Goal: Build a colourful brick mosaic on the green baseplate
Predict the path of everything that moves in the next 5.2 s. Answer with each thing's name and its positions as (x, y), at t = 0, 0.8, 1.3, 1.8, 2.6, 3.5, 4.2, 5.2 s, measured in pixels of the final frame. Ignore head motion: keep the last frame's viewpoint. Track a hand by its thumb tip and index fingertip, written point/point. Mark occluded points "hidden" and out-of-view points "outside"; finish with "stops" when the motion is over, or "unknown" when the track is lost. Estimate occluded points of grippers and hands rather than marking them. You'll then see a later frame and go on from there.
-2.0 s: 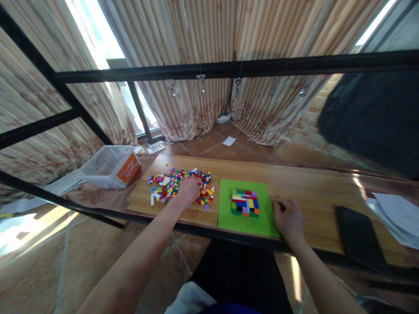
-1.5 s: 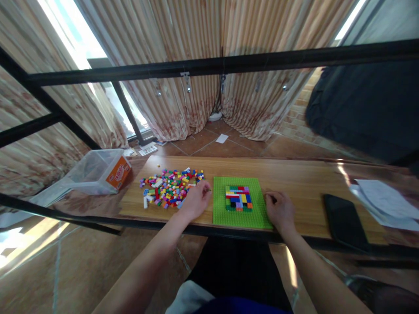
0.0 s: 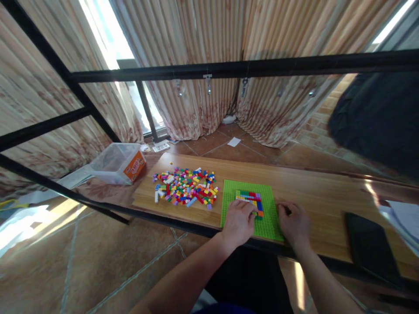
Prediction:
long light blue brick: (191, 201) (191, 201) (191, 201) (191, 201) (191, 201) (191, 201) (192, 203) (222, 216)
left hand: (254, 216)/(259, 215) (206, 180)/(207, 181) (205, 181)/(207, 182) (224, 194)/(229, 195) (257, 214)/(259, 215) (254, 222)/(257, 213) (191, 212)/(192, 203) (217, 215)/(220, 213)

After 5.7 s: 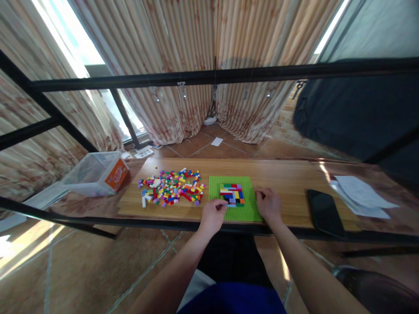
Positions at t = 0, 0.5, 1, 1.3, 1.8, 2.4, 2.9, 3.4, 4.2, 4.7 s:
left hand: (226, 206)/(230, 204) (233, 205)/(236, 203) (236, 204)/(237, 204) (235, 204)/(236, 204) (235, 204)/(236, 204) (231, 203)/(233, 203) (230, 202)/(227, 197) (229, 203)/(227, 198) (230, 203)/(229, 198) (226, 206)/(228, 197)
right hand: (260, 193)/(255, 193) (260, 192)/(256, 193) (260, 192)/(255, 193) (260, 192)/(255, 193) (260, 192)/(256, 193) (260, 192)/(255, 193) (259, 192)/(255, 193) (247, 197)/(248, 194) (238, 200)/(243, 197) (238, 199)/(244, 197)

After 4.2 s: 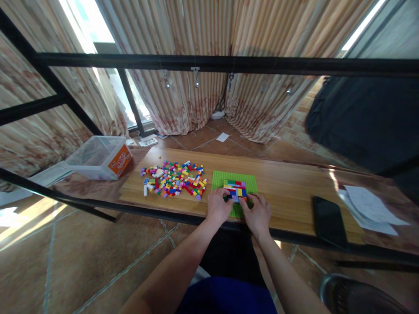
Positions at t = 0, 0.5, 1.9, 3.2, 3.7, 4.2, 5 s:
left hand: (231, 200)/(231, 196) (227, 204)/(230, 194) (226, 207)/(232, 198) (225, 206)/(229, 194) (226, 206)/(232, 196) stops
right hand: (241, 198)/(246, 196) (240, 198)/(246, 196) (241, 197)/(245, 195) (240, 201)/(240, 202) stops

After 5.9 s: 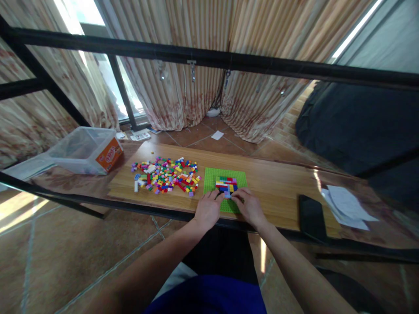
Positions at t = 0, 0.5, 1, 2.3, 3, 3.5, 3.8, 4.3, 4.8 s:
green baseplate with brick mosaic: (226, 189) (226, 189) (226, 189) (238, 206) stops
long light blue brick: (227, 196) (228, 203) (226, 204) (256, 191) (252, 203) stops
left hand: (218, 202)/(225, 194) (218, 200)/(224, 193) (214, 200)/(215, 189) (248, 242)/(255, 231) (234, 217)/(236, 195) stops
right hand: (232, 195)/(231, 197) (233, 196)/(232, 194) (229, 205)/(228, 205) (260, 189)/(254, 191) (256, 203)/(252, 202) (255, 198)/(251, 202) (253, 198)/(253, 210) (254, 197)/(255, 210) (249, 205)/(253, 209)

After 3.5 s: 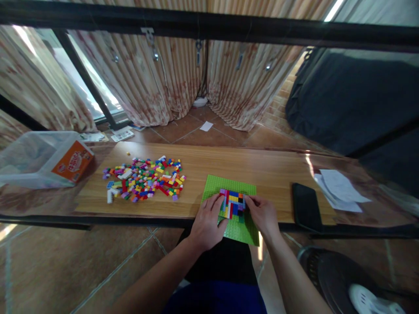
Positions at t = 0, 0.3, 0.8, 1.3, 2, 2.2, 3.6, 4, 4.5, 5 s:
green baseplate with brick mosaic: (230, 208) (230, 208) (230, 208) (230, 208) (223, 195) stops
long light blue brick: (244, 202) (244, 204) (244, 201) (243, 202) (234, 185) stops
long white brick: (109, 196) (109, 196) (109, 196) (109, 196) (109, 196) (109, 196) (106, 198) (107, 195) (189, 232) (236, 212)
left hand: (225, 220)/(225, 198) (225, 221)/(226, 197) (225, 219)/(227, 197) (225, 220)/(226, 198) (221, 205)/(220, 186) (221, 205)/(220, 185) (106, 208)/(101, 200) (101, 203)/(108, 200) (182, 238)/(192, 236) (213, 215)/(221, 213)
right hand: (245, 195)/(242, 199) (243, 195)/(245, 207) (244, 195)/(246, 208) (239, 205)/(244, 207) (251, 216)/(248, 213) (236, 218)/(233, 213) (235, 213)/(235, 205) (235, 214)/(234, 206) (204, 244)/(197, 229) (245, 218)/(241, 215)

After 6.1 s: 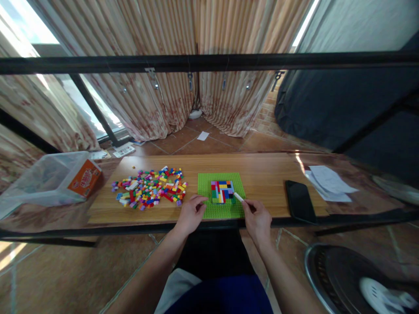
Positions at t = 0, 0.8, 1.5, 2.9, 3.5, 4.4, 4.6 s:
long white brick: (239, 198) (234, 196) (233, 196) hidden hidden (184, 203) (184, 203)
left hand: (204, 206)/(210, 202) (204, 206)/(210, 202) (205, 207)/(210, 202) (170, 209)/(167, 192) (170, 208)/(166, 191) (168, 200)/(165, 194) (170, 203)/(165, 194)
right hand: (244, 202)/(244, 204) (236, 201)/(236, 203) (235, 200)/(236, 199) (177, 192)/(175, 192) (169, 189)/(168, 190) (183, 189)/(182, 188) (188, 182)/(187, 181)

